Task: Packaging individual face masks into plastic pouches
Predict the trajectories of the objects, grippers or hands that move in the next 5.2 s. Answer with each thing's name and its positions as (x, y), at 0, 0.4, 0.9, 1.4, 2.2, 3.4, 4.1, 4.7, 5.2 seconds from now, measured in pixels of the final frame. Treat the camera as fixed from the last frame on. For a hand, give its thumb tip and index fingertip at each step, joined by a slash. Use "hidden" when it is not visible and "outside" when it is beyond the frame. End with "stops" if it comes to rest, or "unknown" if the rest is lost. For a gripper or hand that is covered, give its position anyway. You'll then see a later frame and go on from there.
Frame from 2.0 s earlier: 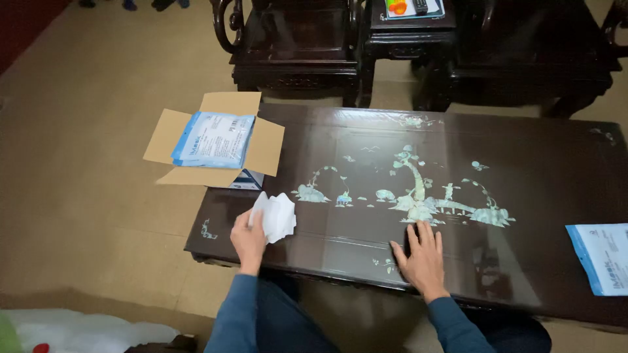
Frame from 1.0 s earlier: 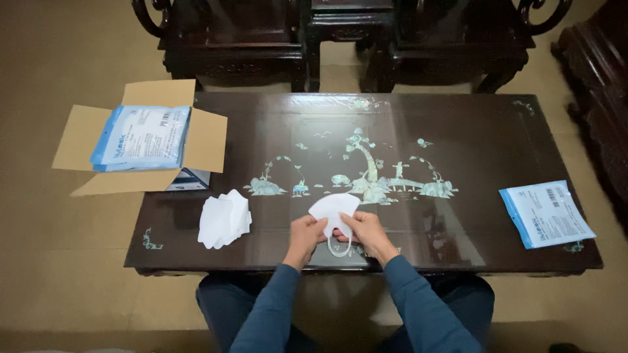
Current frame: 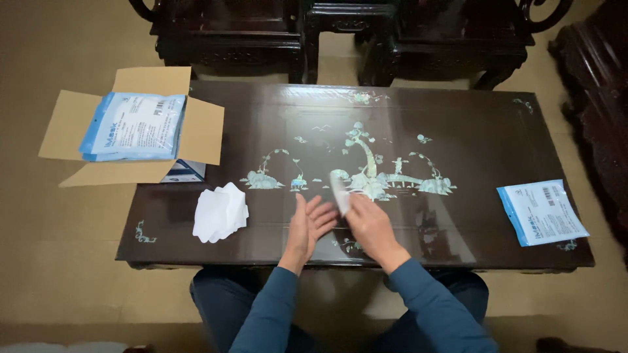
blue and white plastic mask pouch: (542, 212) (542, 212) (542, 212) (542, 212) (542, 212) (542, 212) (511, 200) (359, 201) (359, 199)
white folded face mask: (339, 193) (331, 233) (331, 236) (344, 231) (339, 206) (290, 217) (295, 219) (293, 220) (327, 220)
left hand: (294, 192)/(318, 199) (331, 224)/(326, 205) (322, 225)/(319, 214) (309, 190)/(328, 198) (334, 219)/(333, 218) (292, 207)/(278, 192) (296, 207)/(280, 191) (296, 209)/(281, 192) (330, 211)/(321, 194)
right hand: (347, 210)/(346, 208) (340, 237)/(345, 213) (339, 250)/(348, 211) (354, 227)/(349, 220) (345, 218)/(345, 219) (444, 206)/(457, 202) (488, 223)/(493, 219) (338, 223)/(347, 215) (342, 226)/(348, 227)

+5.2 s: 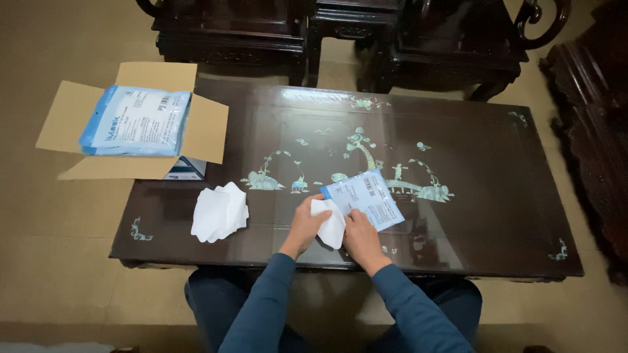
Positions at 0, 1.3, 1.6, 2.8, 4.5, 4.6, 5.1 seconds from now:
blue and white plastic mask pouch: (364, 202) (349, 225) (351, 227) (390, 202) (395, 206) stops
left hand: (332, 214)/(323, 197) (336, 222)/(332, 222) (342, 223)/(335, 227) (308, 227)/(304, 209) (338, 188)/(338, 171) (310, 217)/(306, 201) (309, 228)/(303, 211)
right hand: (343, 229)/(348, 230) (371, 226)/(369, 217) (365, 232)/(368, 222) (380, 211)/(389, 194) (432, 227)/(443, 220) (449, 225)/(456, 232) (451, 229)/(467, 223)

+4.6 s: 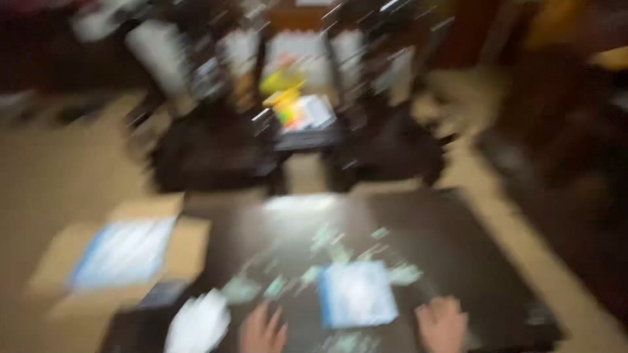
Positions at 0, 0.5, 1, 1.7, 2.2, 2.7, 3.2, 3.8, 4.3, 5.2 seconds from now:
white folded face mask: hidden hidden (200, 326) (200, 319) outside outside (311, 351) (309, 352) outside outside
left hand: (285, 323)/(279, 306) (283, 336)/(277, 318) (206, 335)/(175, 326) (194, 334)/(195, 328) (300, 345)/(304, 347) (303, 352)/outside (298, 341)/(291, 329) (304, 344)/(295, 335) (293, 335)/(293, 332) (292, 321)/(287, 316)
right hand: (423, 307)/(432, 313) (426, 311)/(440, 302) (425, 309)/(438, 302) (366, 316)/(367, 305) (334, 342)/(319, 324) (318, 350)/(305, 341) (313, 329)/(316, 333) (312, 336)/(313, 330) (315, 349)/(318, 350) outside/(320, 352)

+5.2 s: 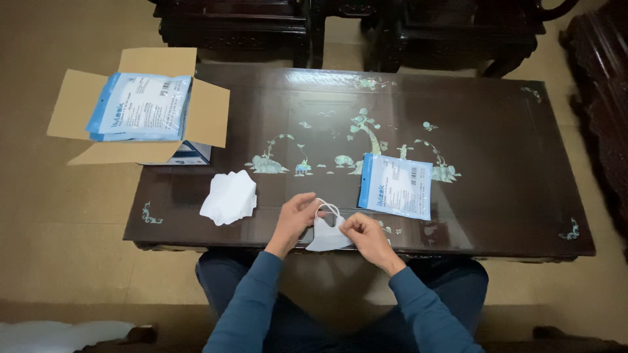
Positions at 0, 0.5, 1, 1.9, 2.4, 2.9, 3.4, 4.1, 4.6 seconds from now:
blue and white plastic mask pouch: (395, 186) (395, 186) (395, 186) (398, 184) (383, 191) (383, 189) (376, 192) (371, 193) (376, 199)
white folded face mask: (329, 235) (332, 230) (332, 236) (324, 212) (345, 204) (338, 204) (342, 211) (343, 216) (338, 212)
left hand: (320, 201)/(315, 195) (324, 219)/(324, 214) (327, 229)/(323, 225) (322, 204)/(324, 206) (344, 197)/(345, 199) (332, 200)/(336, 205) (330, 206)/(332, 204) (337, 211)/(336, 208) (340, 208)/(343, 208)
right hand: (343, 231)/(344, 230) (344, 226)/(342, 220) (339, 233)/(338, 226) (365, 191)/(381, 186) (364, 212)/(366, 210) (363, 210)/(366, 214) (360, 213)/(363, 216) (355, 217)/(358, 222) (356, 217)/(358, 223)

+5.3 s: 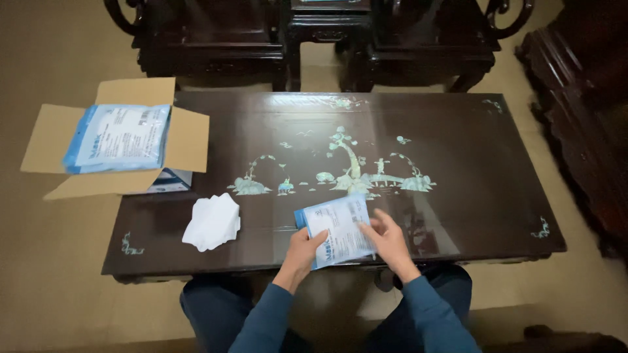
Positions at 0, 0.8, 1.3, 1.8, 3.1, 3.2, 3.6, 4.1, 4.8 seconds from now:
blue and white plastic mask pouch: (336, 231) (335, 224) (368, 208) (400, 197) stops
white folded face mask: hidden hidden hidden hidden (268, 218) (268, 219) (209, 220) (262, 217) (314, 212)
left hand: (329, 232)/(325, 231) (323, 224)/(308, 215) (302, 227)/(291, 209) (287, 230)/(277, 215) (252, 219)/(256, 219) (255, 220)/(257, 220) (193, 224)/(191, 227) (248, 226)/(235, 216) (302, 215)/(292, 213)
right hand: (358, 229)/(374, 213) (353, 226)/(364, 213) (354, 218)/(357, 201) (359, 221)/(361, 204) (304, 258)/(308, 227) (298, 258)/(303, 228) (318, 250)/(321, 227) (282, 263)/(289, 227) (325, 222)/(326, 218)

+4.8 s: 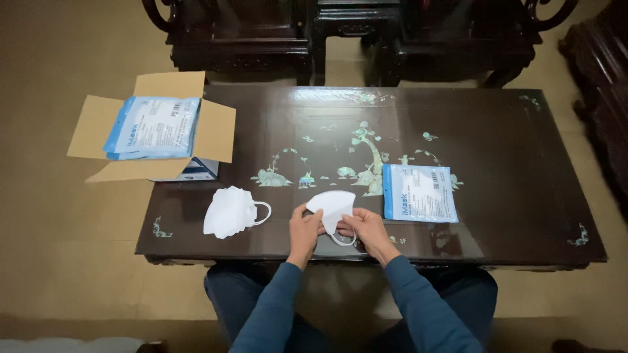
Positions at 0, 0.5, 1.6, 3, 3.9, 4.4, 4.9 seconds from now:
blue and white plastic mask pouch: (420, 193) (420, 193) (420, 193) (389, 210) (363, 220) (364, 226) (355, 223)
white folded face mask: (332, 207) (330, 208) (339, 228) (359, 226) hidden hidden hidden
left hand: (320, 209)/(309, 206) (333, 223)/(327, 213) (336, 223)/(340, 225) (354, 221)/(351, 221) (363, 221)/(360, 222) (346, 227)/(345, 229) (347, 227)/(342, 226)
right hand: (342, 217)/(343, 213) (347, 224)/(345, 210) (382, 196)/(386, 188) (374, 225)/(376, 226) (391, 219)/(406, 208) (380, 223)/(383, 218) (378, 218)/(399, 200)

